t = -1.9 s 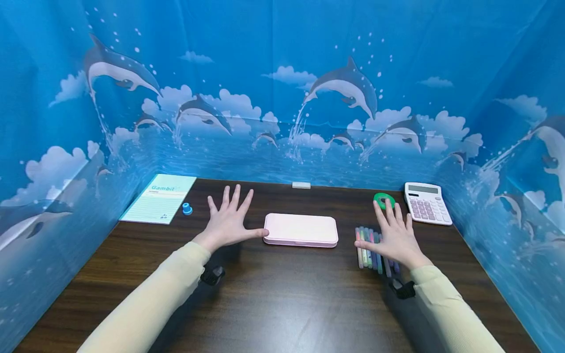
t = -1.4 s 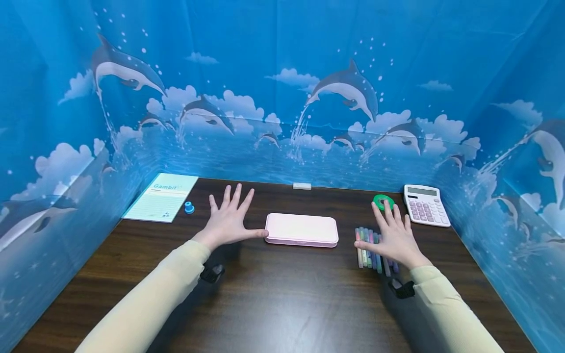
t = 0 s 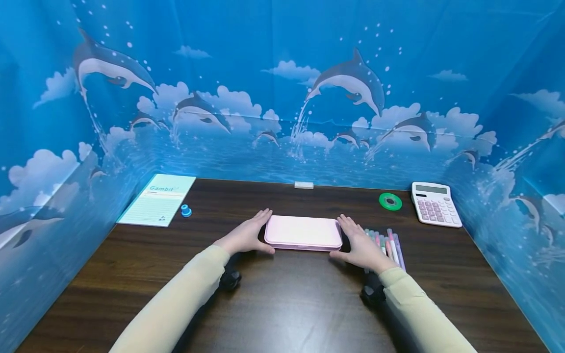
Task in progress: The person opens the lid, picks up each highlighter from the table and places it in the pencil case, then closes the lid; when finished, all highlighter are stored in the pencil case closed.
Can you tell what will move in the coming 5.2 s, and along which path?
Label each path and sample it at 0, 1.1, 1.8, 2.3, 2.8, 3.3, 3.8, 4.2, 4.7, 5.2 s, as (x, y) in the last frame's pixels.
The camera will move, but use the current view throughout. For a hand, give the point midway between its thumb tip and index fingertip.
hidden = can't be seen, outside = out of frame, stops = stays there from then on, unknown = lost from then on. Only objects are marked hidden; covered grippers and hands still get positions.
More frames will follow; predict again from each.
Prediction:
right hand: (328, 236) (299, 240) (299, 246) (301, 248) (301, 250) (303, 247) (312, 226) (327, 208) (334, 200) (350, 205)

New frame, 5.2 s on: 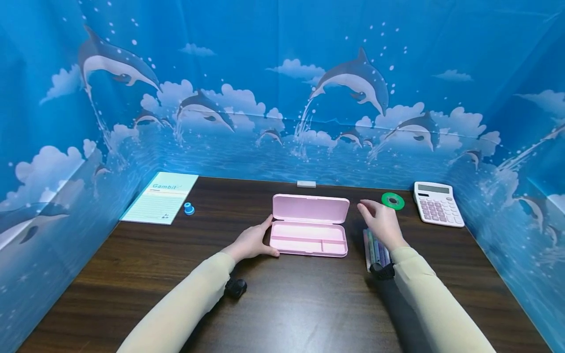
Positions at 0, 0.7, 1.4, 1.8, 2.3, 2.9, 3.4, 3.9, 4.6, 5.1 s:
lavender highlighter: (403, 252) (403, 252) (404, 256) (408, 257) (406, 244) (368, 234) (333, 229) (312, 228) stops
right hand: (354, 204) (396, 242) (399, 252) (402, 254) (401, 248) (364, 236) (329, 231) (308, 230) (329, 226) (365, 233)

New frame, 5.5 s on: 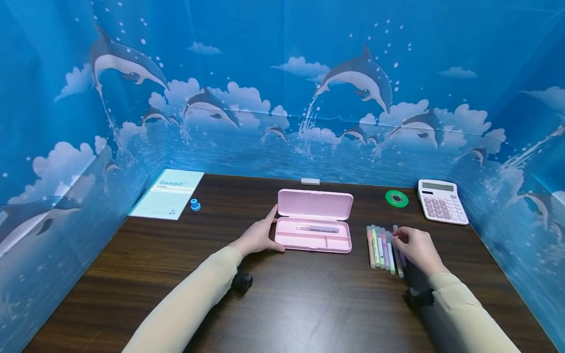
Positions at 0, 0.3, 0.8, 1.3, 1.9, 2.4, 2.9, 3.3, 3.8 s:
pink highlighter: (400, 246) (402, 246) (407, 247) (405, 238) (387, 234) (364, 232) (339, 227) (319, 228) (317, 227)
right hand: (387, 239) (394, 243) (402, 249) (403, 245) (386, 240) (362, 234) (337, 229) (319, 230) (314, 228)

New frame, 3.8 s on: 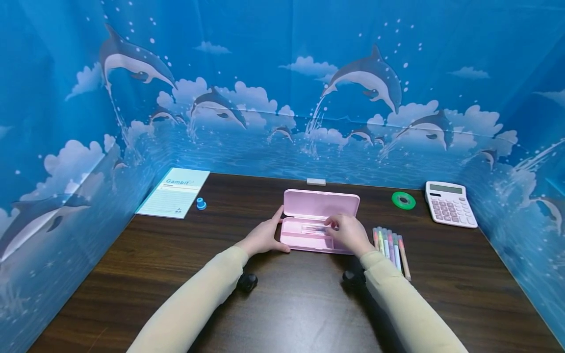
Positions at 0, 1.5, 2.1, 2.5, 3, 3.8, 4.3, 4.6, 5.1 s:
peach-orange highlighter: (404, 258) (404, 258) (406, 259) (411, 261) (414, 256) (386, 234) (355, 230) (336, 228) (317, 230)
right hand: (320, 229) (398, 246) (401, 252) (403, 254) (404, 253) (378, 237) (346, 232) (330, 230) (311, 227)

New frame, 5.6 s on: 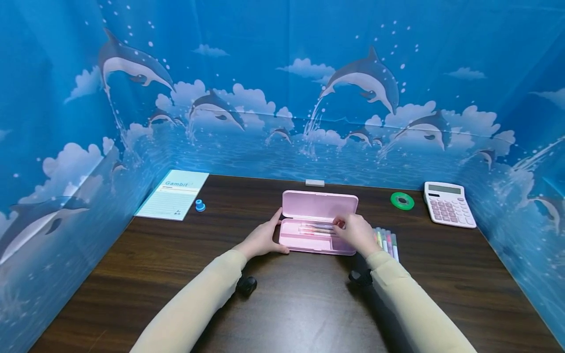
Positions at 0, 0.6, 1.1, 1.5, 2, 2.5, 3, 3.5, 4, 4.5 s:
mint green highlighter: (395, 248) (395, 248) (395, 248) (396, 257) (404, 256) (411, 257) (406, 248) (388, 239) (363, 235) (335, 228)
right hand: (327, 228) (362, 235) (383, 242) (388, 248) (398, 249) (405, 253) (401, 251) (385, 242) (357, 236) (332, 230)

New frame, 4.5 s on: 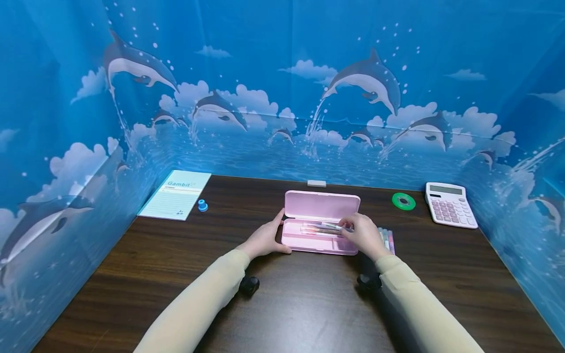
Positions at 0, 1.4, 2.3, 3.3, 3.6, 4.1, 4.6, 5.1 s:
mint green highlighter: (337, 227) (326, 232) (326, 232) (326, 232) (326, 232) (326, 232) (326, 232) hidden
magenta-purple highlighter: (391, 242) (391, 242) (391, 242) (402, 253) (404, 249) (389, 238) (354, 235) (322, 233)
right hand: (334, 230) (349, 231) (384, 240) (396, 251) (398, 250) (385, 240) (347, 235) (315, 235)

